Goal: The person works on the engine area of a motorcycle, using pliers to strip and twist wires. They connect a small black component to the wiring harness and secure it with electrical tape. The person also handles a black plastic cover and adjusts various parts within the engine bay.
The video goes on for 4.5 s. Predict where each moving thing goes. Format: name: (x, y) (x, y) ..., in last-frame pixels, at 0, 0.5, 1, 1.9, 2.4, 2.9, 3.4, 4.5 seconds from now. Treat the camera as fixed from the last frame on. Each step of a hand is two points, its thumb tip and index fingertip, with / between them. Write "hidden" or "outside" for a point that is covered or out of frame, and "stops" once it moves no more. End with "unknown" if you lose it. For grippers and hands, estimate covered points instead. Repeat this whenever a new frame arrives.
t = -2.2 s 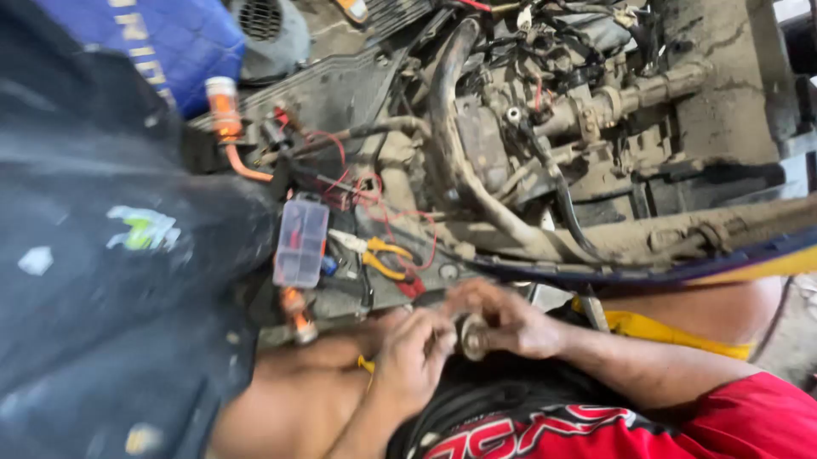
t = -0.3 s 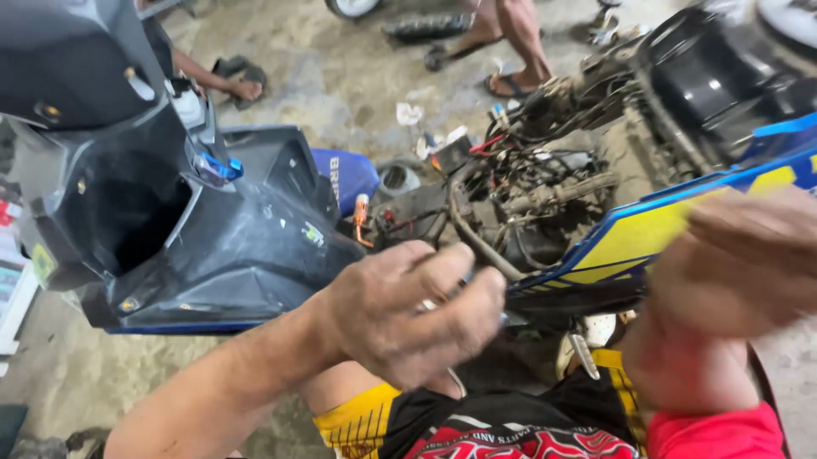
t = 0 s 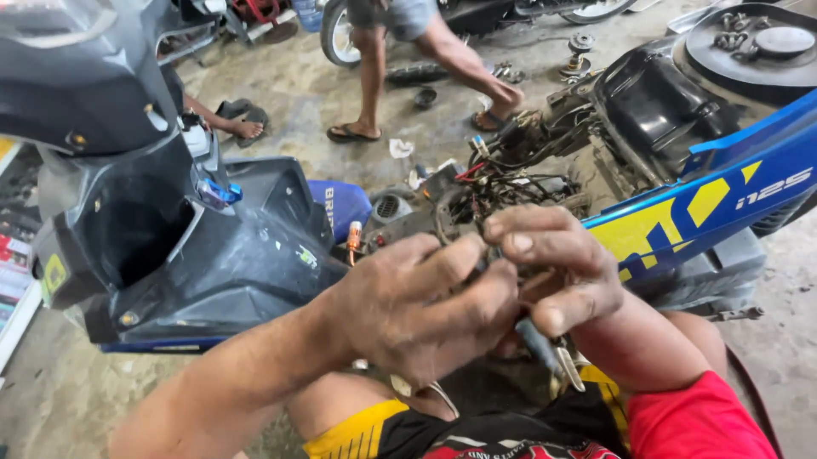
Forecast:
strip of black tape: (534, 339) (577, 202) (598, 135) (512, 199) (511, 165) hidden hidden hidden
left hand: (500, 364)/(511, 306) (484, 164)/(483, 173) (416, 302)/(408, 275) (486, 195)/(490, 192) (484, 192)/(489, 193) (489, 200)/(492, 196) (496, 203)/(493, 196) (490, 197)/(489, 198)

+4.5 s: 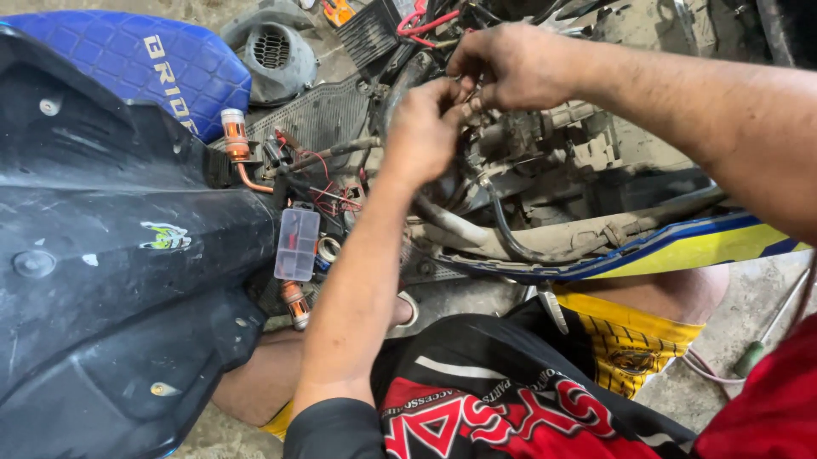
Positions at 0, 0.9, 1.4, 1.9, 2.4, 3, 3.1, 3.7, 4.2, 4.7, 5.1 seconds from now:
small black connector with wires: (465, 99) (461, 104) (461, 110) (461, 100) (455, 100) (453, 106) (454, 104) (483, 91) (478, 100) (458, 102) (462, 100)
strip of black tape: hidden hidden (469, 111) (467, 94) (473, 112) (458, 93) (456, 90) (466, 80) (468, 106) (462, 105) (464, 96)
left hand: (467, 109)/(465, 109) (463, 109)/(462, 115) (462, 108)/(460, 117) (467, 107)/(460, 116) (464, 109)/(462, 116) (469, 128)/(470, 113) (480, 125)/(472, 104) (469, 100)/(466, 88) (465, 94)/(462, 107) (459, 91)/(463, 112) (457, 99)/(462, 119)
right hand: (475, 105)/(455, 75) (482, 100)/(467, 82) (476, 108)/(476, 102) (473, 103)/(472, 83) (482, 105)/(452, 56) (464, 82)/(461, 80) (462, 81)/(462, 76) (477, 88)/(468, 72) (478, 101)/(457, 76) (474, 98)/(470, 83) (472, 75)/(474, 73)

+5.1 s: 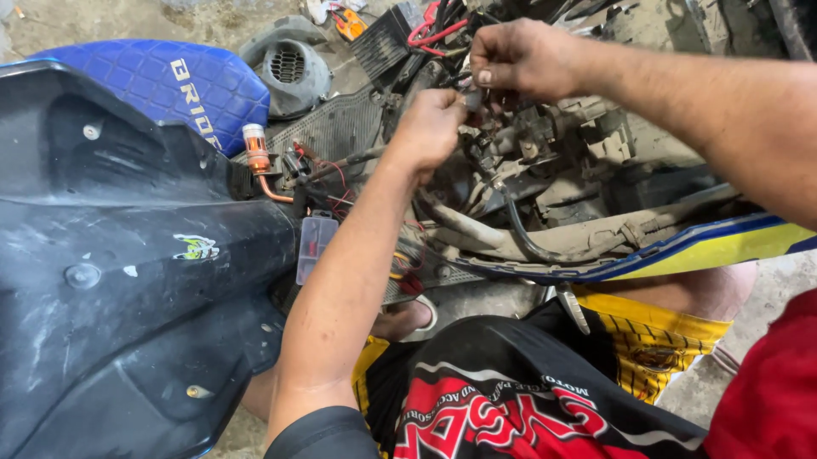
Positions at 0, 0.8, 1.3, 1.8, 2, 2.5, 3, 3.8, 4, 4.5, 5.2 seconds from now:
small black connector with wires: (468, 105) (471, 92) (475, 100) (473, 106) (473, 100) hidden hidden hidden hidden hidden (400, 92)
left hand: (465, 103)/(471, 122) (481, 108)/(466, 99) (477, 111)/(476, 114) (474, 94)/(477, 116) (474, 100)/(474, 120) (456, 146)/(456, 124) (477, 177)/(485, 137) (454, 138)/(467, 115) (456, 136)/(464, 126) (406, 108)/(405, 95) (406, 110)/(391, 118)
right hand: (479, 79)/(481, 77) (471, 81)/(475, 87) (491, 112)/(466, 85) (498, 101)/(483, 85) (497, 89)/(485, 86) (517, 117)/(519, 124) (485, 153)/(509, 150) (456, 140)/(475, 132) (462, 119)/(471, 112) (498, 106)/(499, 85) (422, 96)/(397, 63)

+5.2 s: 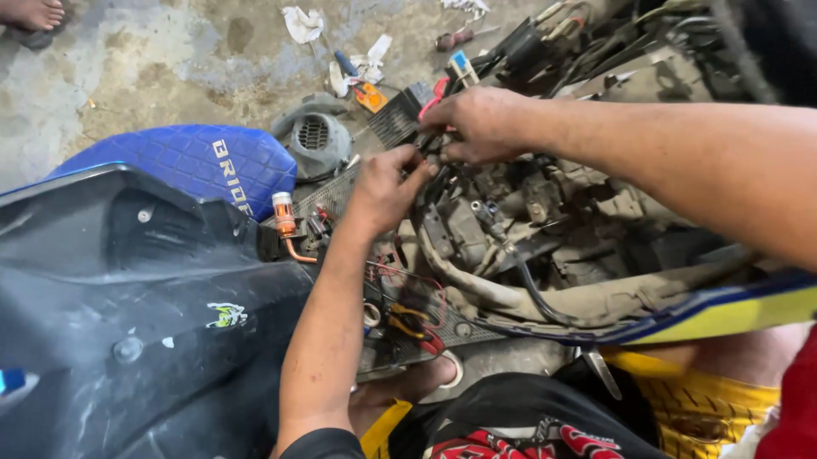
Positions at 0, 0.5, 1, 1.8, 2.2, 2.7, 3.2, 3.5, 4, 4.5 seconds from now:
left hand: (433, 166)/(419, 174) (427, 153)/(424, 156) (421, 151)/(434, 131) (419, 141)/(420, 158) (420, 140)/(417, 155) (427, 141)/(438, 128) (422, 143)/(422, 156) (427, 143)/(429, 152) (421, 140)/(421, 150) (425, 136)/(421, 152)
right hand: (447, 152)/(423, 125) (441, 144)/(447, 145) (435, 143)/(436, 150) (430, 175)/(435, 136) (433, 142)/(439, 147) (449, 142)/(441, 151) (437, 167)/(430, 132) (435, 141)/(436, 142) (447, 146)/(427, 134) (435, 149)/(436, 135)

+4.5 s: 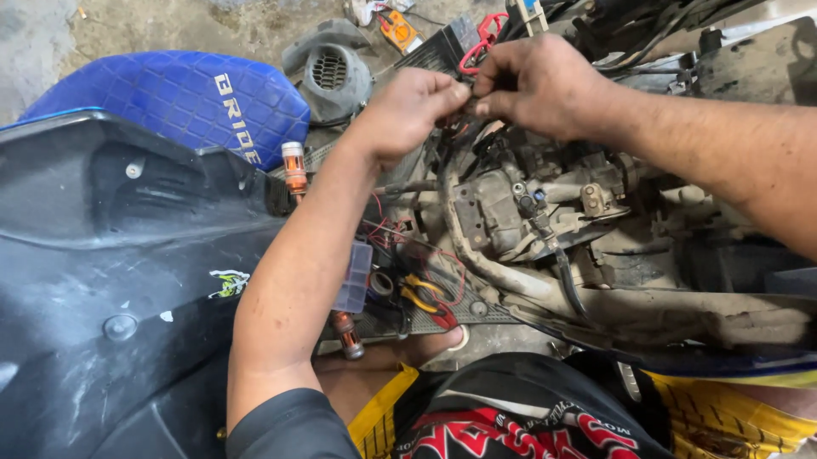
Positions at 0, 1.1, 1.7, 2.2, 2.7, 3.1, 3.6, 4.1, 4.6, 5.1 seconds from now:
roll of black electrical tape: (380, 283) (380, 283) (380, 283) (380, 283) (380, 283) (380, 283) (385, 298) (475, 437) outside hidden
small black connector with wires: (465, 107) (470, 108) (485, 159) (486, 164) hidden hidden hidden hidden hidden hidden
left hand: (470, 97)/(464, 118) (466, 134)/(466, 96) (490, 179)/(478, 149) (491, 183)/(480, 155) (390, 218)/(368, 189) (401, 307)/(399, 303) (405, 308)/(394, 305) outside/(485, 429) outside outside
right hand: (479, 113)/(483, 96) (490, 105)/(494, 100) (514, 147)/(494, 125) (521, 169)/(520, 154) outside (503, 417)/(495, 402) (486, 431)/(479, 418) (492, 414)/(494, 415) outside outside

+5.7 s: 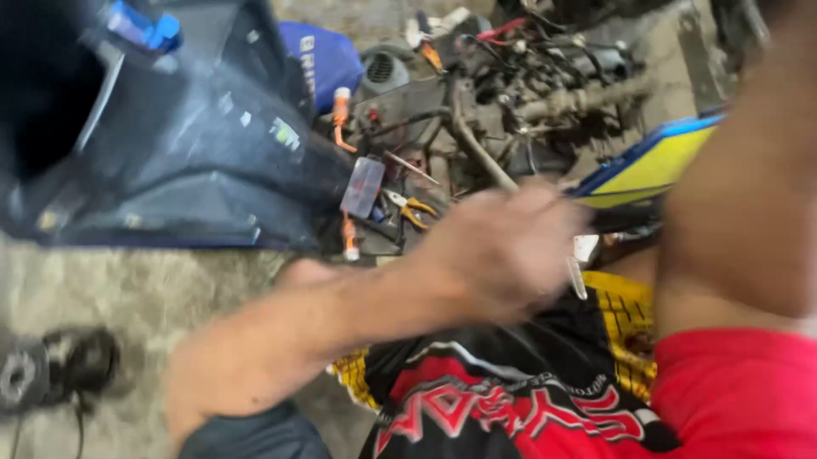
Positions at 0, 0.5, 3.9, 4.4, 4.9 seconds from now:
left hand: (545, 217)/(539, 219) (418, 149)/(410, 137) (492, 60)/(492, 81) (493, 66)/(494, 81) (509, 72)/(500, 49)
right hand: outside/(624, 66) (707, 131)/(726, 106) unknown

